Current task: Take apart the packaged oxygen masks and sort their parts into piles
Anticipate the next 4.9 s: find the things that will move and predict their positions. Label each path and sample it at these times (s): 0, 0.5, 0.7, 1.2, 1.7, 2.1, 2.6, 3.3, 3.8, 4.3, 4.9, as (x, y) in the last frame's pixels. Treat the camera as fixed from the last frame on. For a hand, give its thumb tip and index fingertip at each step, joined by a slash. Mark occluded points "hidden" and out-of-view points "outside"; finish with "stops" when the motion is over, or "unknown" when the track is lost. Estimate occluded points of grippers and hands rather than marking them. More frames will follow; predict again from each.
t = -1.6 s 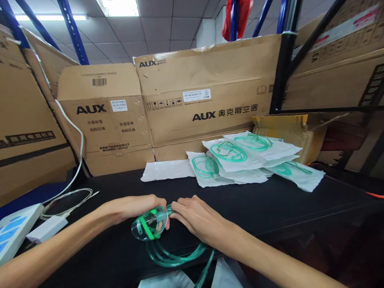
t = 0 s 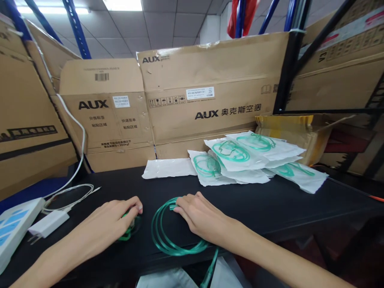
coiled green oxygen tubing: (177, 228) (184, 226) (184, 227) (184, 225) (185, 221) (185, 224) (180, 234) (152, 174) (130, 172) (128, 173) (126, 175)
clear green oxygen mask: (128, 226) (115, 215) (115, 215) (115, 215) (115, 215) (115, 215) (115, 215) (115, 215) (115, 215) (115, 215) (132, 208)
green elastic strap: (126, 232) (118, 206) (118, 206) (118, 206) (118, 206) (118, 206) (118, 206) (118, 206) (118, 206) (118, 206) (128, 204)
left hand: (135, 205)/(140, 214) (173, 202)/(173, 201) (184, 204)/(183, 201) (179, 202)/(174, 204) (178, 211)/(176, 215) (190, 258)/(187, 244) (176, 281)/(180, 255) (146, 158)/(143, 166) (131, 178)/(129, 179) (148, 172)/(147, 176) (137, 209)/(138, 196)
right hand: (178, 209)/(179, 212) (193, 205)/(186, 205) (213, 248)/(209, 251) (215, 252)/(206, 258) (191, 227)/(192, 234) (200, 238)/(194, 250) (206, 255)/(202, 256) (207, 204)/(200, 198) (204, 211)/(195, 204) (204, 213)/(194, 207) (188, 208)/(178, 202)

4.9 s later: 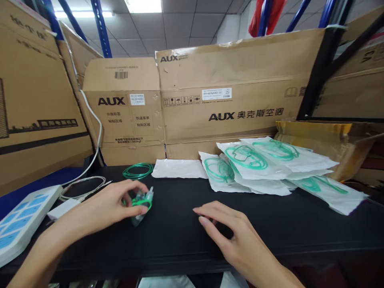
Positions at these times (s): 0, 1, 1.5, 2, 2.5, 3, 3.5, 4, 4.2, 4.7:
clear green oxygen mask: (141, 206) (191, 203) (195, 201) (193, 204) (197, 204) stops
green elastic strap: (138, 202) (185, 198) (180, 202) (181, 198) (176, 198) (175, 206) (174, 208) (176, 210) stops
left hand: (146, 208)/(147, 194) (190, 208)/(189, 213) (175, 205)/(173, 208) (186, 210)/(185, 218) (178, 200)/(177, 195) (186, 200)/(186, 201) (180, 189)/(180, 192) (182, 201)/(186, 198) (183, 201)/(187, 200) (185, 201)/(193, 200)
right hand: (200, 215)/(189, 206) (182, 195)/(182, 190) (185, 195)/(186, 192) (185, 199)/(183, 193) (188, 199)/(185, 190) (190, 205)/(181, 188) (190, 207)/(180, 188) (194, 198)/(184, 183) (195, 199)/(184, 183) (192, 199)/(184, 187)

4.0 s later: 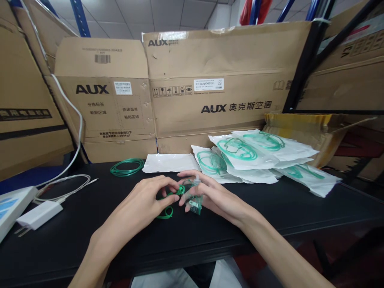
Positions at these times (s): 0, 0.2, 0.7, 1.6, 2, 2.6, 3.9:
clear green oxygen mask: (193, 196) (193, 196) (193, 197) (195, 194) (193, 197) (194, 195) (198, 189)
green elastic strap: (170, 204) (171, 204) (171, 205) (165, 217) (169, 219) (168, 214) (159, 201)
left hand: (177, 195)/(180, 191) (177, 195)/(182, 193) (180, 195)/(188, 193) (171, 193)/(165, 203) (181, 196)/(179, 199) (175, 196)/(171, 206) (163, 211)/(163, 209)
right hand: (189, 190)/(178, 175) (189, 191)/(178, 176) (187, 192)/(178, 180) (183, 182)/(185, 182) (180, 188)/(179, 186) (181, 183)/(183, 181) (184, 178)/(186, 176)

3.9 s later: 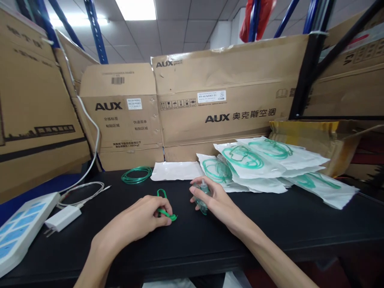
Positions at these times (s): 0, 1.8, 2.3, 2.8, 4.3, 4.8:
clear green oxygen mask: (203, 198) (191, 213) (191, 213) (185, 197) (189, 192) (192, 199)
green elastic strap: (166, 208) (97, 220) stops
metal nose clip: hidden (199, 211) (199, 211) (193, 193) (184, 194) (186, 194)
left hand: (169, 218)/(170, 217) (187, 215)/(195, 200) (187, 217)/(192, 199) (183, 202)/(186, 186) (185, 192)/(192, 191) (188, 191)/(188, 190)

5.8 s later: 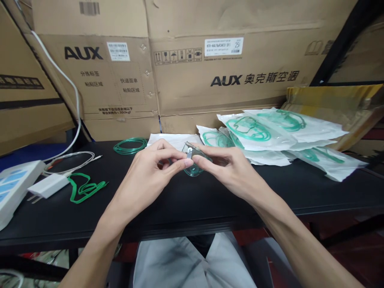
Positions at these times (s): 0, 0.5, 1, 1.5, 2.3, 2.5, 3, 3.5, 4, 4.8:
clear green oxygen mask: (193, 160) (194, 162) (190, 156) (191, 160) (196, 168) (196, 168) (194, 167) (194, 167) (189, 183) (158, 175)
metal nose clip: (189, 152) (190, 153) (187, 148) (187, 148) (188, 163) (187, 161) (183, 162) (183, 163) (178, 159) (140, 197)
left hand: (193, 160)/(190, 164) (193, 161)/(191, 164) (187, 151)/(187, 158) (188, 151)/(188, 159) (191, 162)/(195, 155) (191, 169)/(194, 153) (187, 169)/(191, 155) (187, 172)/(192, 158) (184, 168)/(187, 155) (144, 202)/(145, 196)
right hand: (192, 157)/(184, 143) (194, 159)/(183, 146) (190, 155)/(186, 136) (191, 157)/(185, 142) (192, 155)/(186, 154) (193, 161)/(196, 155) (192, 175)/(195, 165) (191, 171)/(192, 165) (191, 184)/(183, 172) (162, 179)/(156, 166)

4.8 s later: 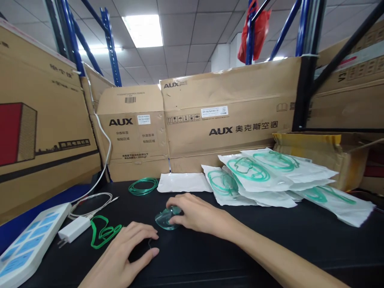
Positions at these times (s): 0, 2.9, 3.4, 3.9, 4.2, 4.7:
clear green oxygen mask: (169, 218) (159, 202) stops
white and clear packaging pouch: (287, 165) (287, 165) (287, 165) (281, 155) (250, 144) (217, 169)
oxygen mask and tubing bundle: (276, 161) (276, 161) (276, 161) (275, 153) (249, 143) (217, 169)
left hand: (155, 248)/(156, 242) outside unknown
right hand: (172, 222)/(167, 209) (264, 190)/(266, 203) (309, 165)/(308, 163) (308, 145)/(315, 144) (285, 138)/(291, 136) (242, 164)/(239, 159)

